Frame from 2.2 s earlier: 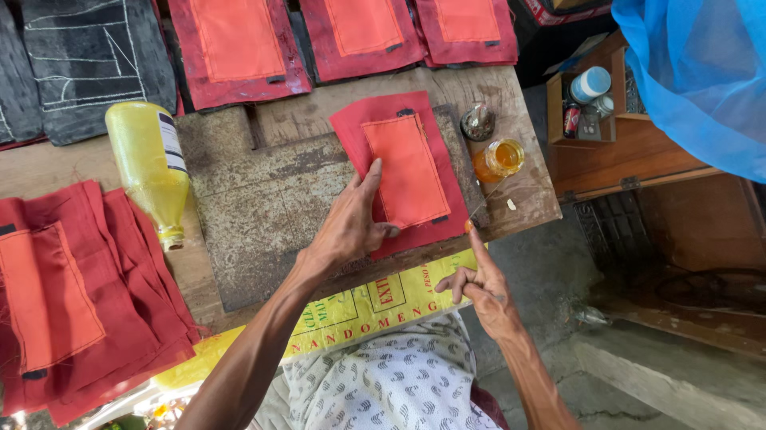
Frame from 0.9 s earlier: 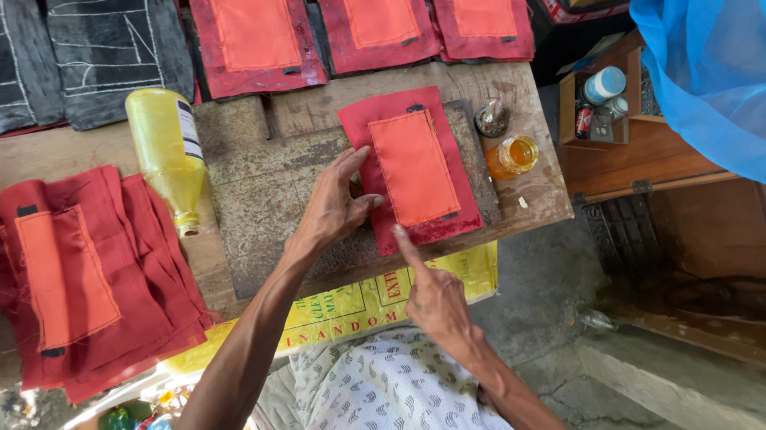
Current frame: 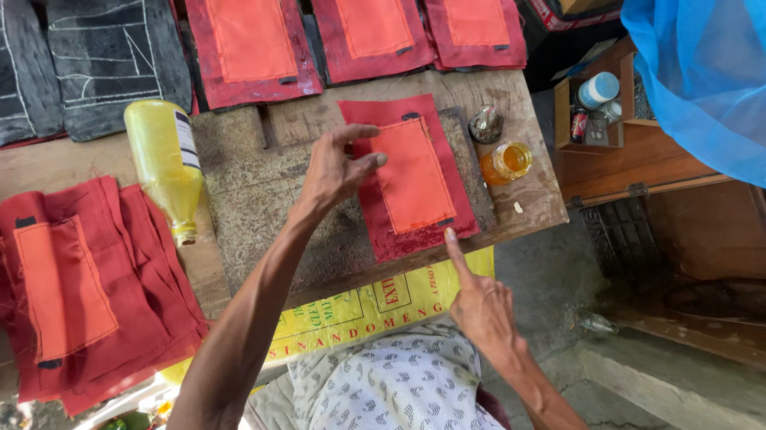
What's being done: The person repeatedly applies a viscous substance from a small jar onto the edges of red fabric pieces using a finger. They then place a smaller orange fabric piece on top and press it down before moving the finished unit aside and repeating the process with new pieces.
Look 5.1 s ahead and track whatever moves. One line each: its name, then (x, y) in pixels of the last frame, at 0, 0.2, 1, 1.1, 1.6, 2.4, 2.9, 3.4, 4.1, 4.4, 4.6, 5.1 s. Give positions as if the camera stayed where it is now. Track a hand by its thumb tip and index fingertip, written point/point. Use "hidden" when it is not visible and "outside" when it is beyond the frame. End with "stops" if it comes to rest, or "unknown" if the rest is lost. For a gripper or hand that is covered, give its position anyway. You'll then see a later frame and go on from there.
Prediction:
red fabric piece with orange patch: (409, 176) (416, 176) (418, 165) (417, 174) (413, 170) (421, 169) (398, 139) (439, 152) (399, 193) (398, 191) (396, 190) (406, 182)
left hand: (382, 159)/(376, 132) (379, 134)/(384, 111) (369, 111)/(400, 101) (375, 113)/(399, 102) (380, 112)/(401, 112) (397, 126)/(409, 119) (371, 125)/(404, 91) (399, 220)/(375, 133) (371, 253)/(344, 182) (366, 252)/(345, 182) (355, 240)/(338, 188) (396, 216)/(383, 143)
right hand: (476, 288)/(467, 226) (477, 295)/(472, 231) (485, 275)/(473, 217) (487, 275)/(471, 217) (435, 286)/(416, 228) (413, 294)/(390, 244) (552, 210)/(529, 174) (550, 181)/(530, 157) (466, 289)/(467, 227) (444, 292)/(449, 227) (394, 309)/(382, 246) (517, 262)/(542, 197)

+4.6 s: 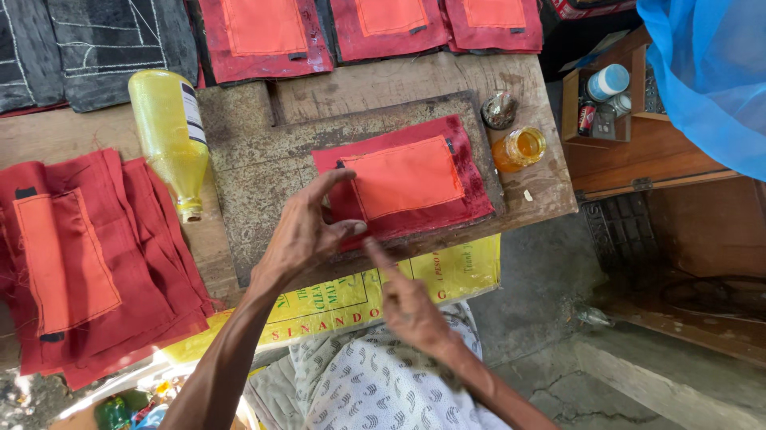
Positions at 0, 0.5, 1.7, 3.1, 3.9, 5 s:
left hand: (362, 228)/(346, 175) (405, 204)/(394, 130) (375, 232)/(350, 157) (352, 195)/(338, 151) (369, 177)/(354, 115) (376, 170)/(381, 143)
right hand: (398, 298)/(388, 235) (523, 254)/(551, 190) (468, 278)/(474, 214) (401, 301)/(373, 239) (477, 281)/(464, 224) (462, 268)/(457, 206)

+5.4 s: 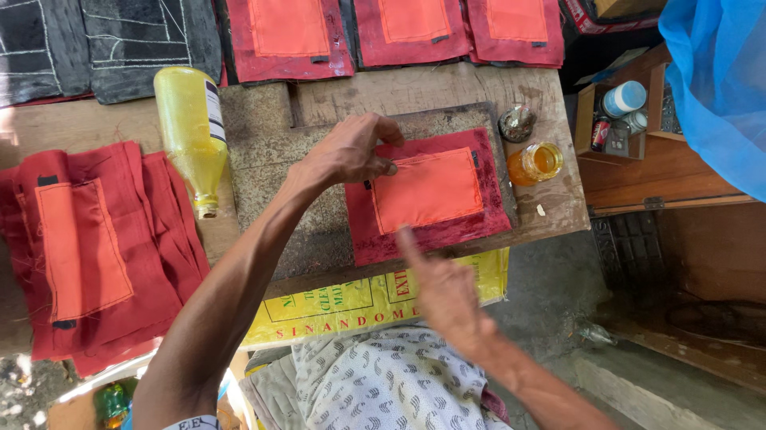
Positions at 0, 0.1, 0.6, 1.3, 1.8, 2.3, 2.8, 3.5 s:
red fabric piece with orange patch: (426, 191) (427, 190) (428, 188) (429, 190) (451, 116) (432, 156) (425, 160) (423, 165)
left hand: (392, 170)/(399, 140) (390, 170)/(397, 139) (400, 172)/(407, 142) (408, 159)/(419, 159) (425, 157)/(467, 106) (420, 205)/(404, 132) (400, 225)/(391, 145) (396, 202)/(393, 147)
right hand: (441, 274)/(422, 222) (426, 283)/(404, 227) (416, 282)/(392, 230) (502, 249)/(474, 218) (568, 176)/(539, 160) (587, 199)/(559, 163) (470, 286)/(482, 221) (432, 290)/(422, 225)

